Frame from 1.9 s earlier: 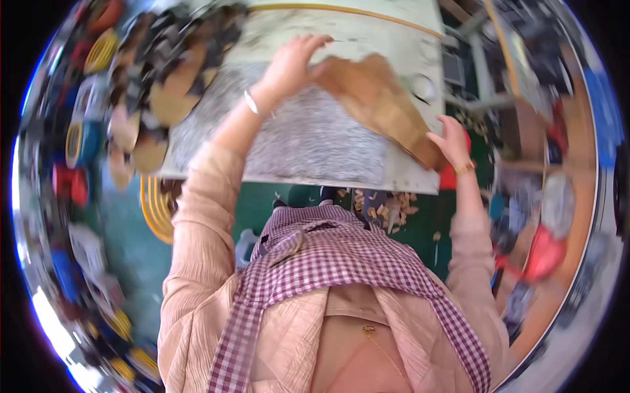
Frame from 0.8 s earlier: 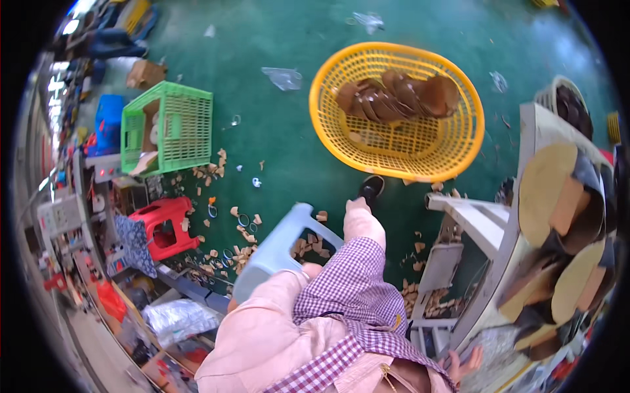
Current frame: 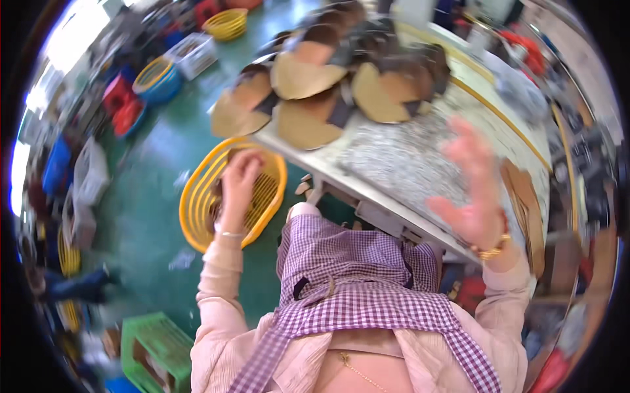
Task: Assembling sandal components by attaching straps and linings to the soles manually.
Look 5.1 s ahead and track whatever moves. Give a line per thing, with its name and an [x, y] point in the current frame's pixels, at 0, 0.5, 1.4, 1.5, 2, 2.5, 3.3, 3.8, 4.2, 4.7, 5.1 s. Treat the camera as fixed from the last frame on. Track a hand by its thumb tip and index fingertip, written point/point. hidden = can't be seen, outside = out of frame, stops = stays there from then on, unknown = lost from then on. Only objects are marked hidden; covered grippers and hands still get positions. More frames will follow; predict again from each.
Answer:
black and tan shoe upper: [390, 88] [390, 88] [390, 88] [390, 88] [388, 82] [496, 117] [506, 167] stops
tan lining strip: hidden hidden hidden hidden hidden [535, 228] [537, 245] [508, 225] [462, 217] [466, 196] [465, 201]
left hand: [257, 166]/[261, 156] [559, 317]/[597, 276] unknown

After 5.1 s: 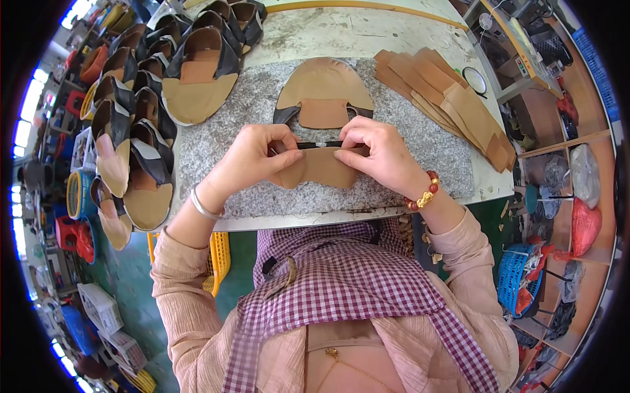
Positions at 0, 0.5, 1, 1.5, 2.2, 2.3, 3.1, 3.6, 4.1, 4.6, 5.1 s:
black and tan shoe upper: [323, 101] [322, 102] [320, 111] [321, 122] [323, 143] [324, 144] [313, 126] [312, 133] [307, 142] [313, 145] [317, 143]
tan lining strip: [319, 167] [320, 163] [317, 172] [322, 179] [334, 198] [335, 199] [334, 185] [320, 198] [331, 192] [328, 190] [322, 199]
left hand: [294, 158]/[288, 159] [296, 154]/[288, 156] [297, 164]/[291, 161] [294, 172]/[291, 170] [308, 185]/[307, 184] [310, 185]/[310, 183] [296, 173]/[315, 128] [311, 196]/[319, 170] [311, 202]/[306, 187] [306, 195]/[300, 192] [308, 197]/[308, 193]
right hand: [341, 157]/[353, 156] [339, 157]/[348, 154] [335, 171]/[335, 163] [338, 178]/[339, 173] [354, 196]/[356, 192] [354, 196]/[355, 192] [357, 145]/[359, 121] [329, 218]/[341, 211] [348, 181]/[355, 172] [346, 185]/[348, 179] [339, 190]/[344, 184]

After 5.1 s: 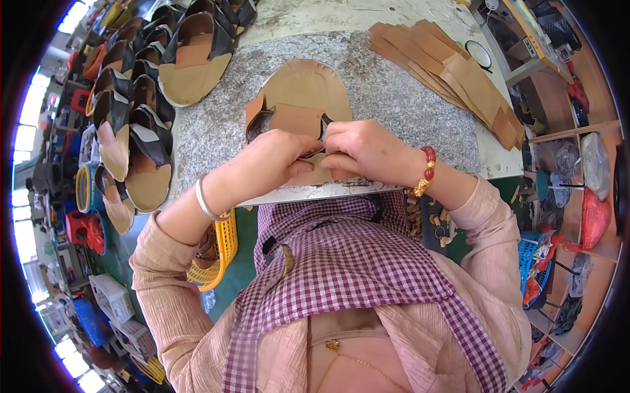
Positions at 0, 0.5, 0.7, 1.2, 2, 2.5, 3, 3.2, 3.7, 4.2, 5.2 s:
black and tan shoe upper: [300, 110] [301, 119] [302, 119] [303, 123] [300, 127] [300, 98] [269, 122] [266, 90] [275, 53] [282, 72] [284, 108]
tan lining strip: [315, 172] [312, 180] [319, 177] [319, 174] [322, 178] [324, 135] [281, 140] [267, 100] [280, 46] [294, 59] [288, 88]
left hand: [300, 170]/[300, 166] [295, 181]/[304, 177] [304, 178]/[311, 173] [304, 181]/[316, 171] [312, 185]/[317, 177] [313, 147]/[320, 134] [255, 121]/[248, 125] [239, 30]/[237, 23] [290, 80]/[287, 66] [298, 84]/[294, 76] [280, 98]/[304, 93]
right hand: [333, 163]/[338, 157] [328, 166]/[334, 159] [328, 165]/[333, 156] [342, 167]/[349, 163] [332, 163]/[334, 156] [330, 105]/[331, 99] [332, 29]/[330, 27] [246, 67]/[262, 69] [306, 18]/[295, 38] [312, 47]/[326, 38] [318, 111]/[308, 108]

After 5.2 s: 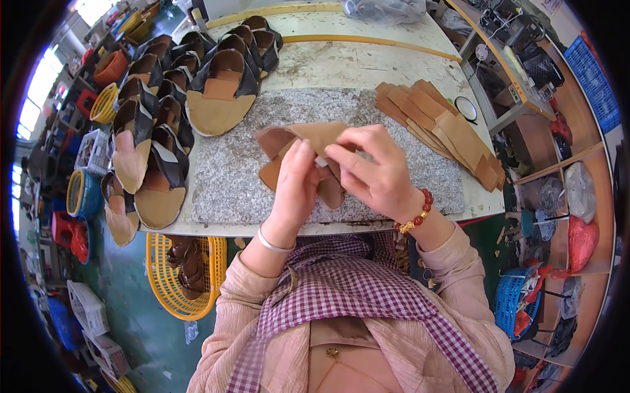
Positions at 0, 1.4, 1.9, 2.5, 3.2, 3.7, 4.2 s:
black and tan shoe upper: [313, 152] [310, 182] [360, 89] [355, 33] [351, 64] stops
tan lining strip: [317, 136] [296, 117] [335, 98] [358, 73] [349, 77] stops
black and tan shoe upper: [222, 93] [222, 93] [222, 93] [222, 93] [237, 39] [312, 134] [318, 134]
left hand: [312, 144]/[330, 141] [280, 144]/[273, 150] [286, 169]/[314, 193] [320, 31]/[301, 14] [220, 80]/[234, 63] [306, 193]/[308, 183] [324, 185]/[319, 177]
right hand: [341, 158]/[335, 154] [334, 158]/[331, 141] [389, 72]/[378, 56] [387, 66]/[379, 64] [345, 110]/[345, 80] [330, 179]/[331, 168] [439, 123]/[441, 118]

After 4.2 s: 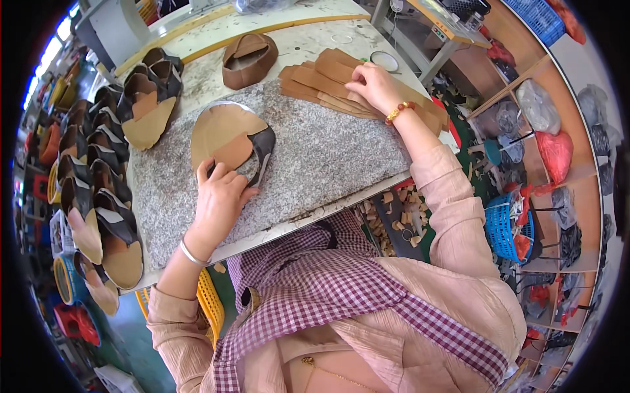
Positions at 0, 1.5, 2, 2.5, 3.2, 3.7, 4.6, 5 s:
black and tan shoe upper: [232, 143] [225, 152] [227, 150] [227, 150] [215, 159] [218, 163] [223, 173] [222, 175]
tan lining strip: [379, 90] [257, 225] [249, 204] [246, 204] [248, 211] [249, 211] [256, 219] [254, 224]
left hand: [252, 192]/[244, 187] [239, 226]/[237, 225] [225, 203]/[221, 207] [225, 201]/[221, 205] [228, 203]/[226, 204] [226, 206]/[227, 205] [232, 215]/[230, 216] [230, 222]/[227, 224]
right hand: [356, 86]/[356, 80] [274, 208]/[279, 199] [261, 188]/[271, 185] [255, 187]/[261, 184] [252, 196]/[251, 190] [254, 201]/[260, 197] [266, 209]/[270, 205] [264, 215]/[268, 211]

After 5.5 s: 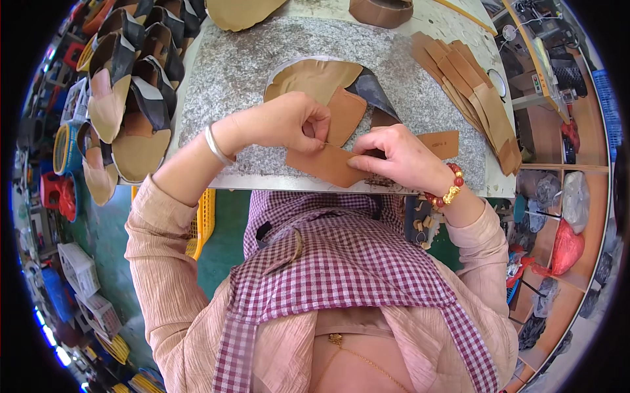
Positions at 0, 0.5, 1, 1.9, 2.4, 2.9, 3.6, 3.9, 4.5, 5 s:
black and tan shoe upper: [331, 99] [335, 78] [335, 85] [332, 96] [333, 93] [333, 98] [331, 102] [327, 106] [326, 110] [328, 111]
tan lining strip: [340, 167] [337, 135] [336, 154] [333, 160] [331, 155] [341, 166] [332, 171] [327, 175] [329, 176] [332, 180]
left hand: [311, 148]/[314, 147] [285, 97]/[298, 81] [311, 159]/[322, 130] [308, 162]/[303, 156] [310, 155]/[312, 149] [316, 163]/[320, 157] [310, 171]/[319, 161] [303, 177]/[318, 163] [308, 179]/[315, 169] [312, 179]/[327, 167]
right hand: [355, 163]/[359, 162] [349, 152]/[347, 129] [351, 147]/[365, 127] [347, 152]/[356, 147] [353, 163]/[360, 162] [355, 158]/[361, 154] [346, 164]/[355, 159] [344, 165]/[352, 162] [345, 173]/[354, 171] [336, 168]/[348, 162]

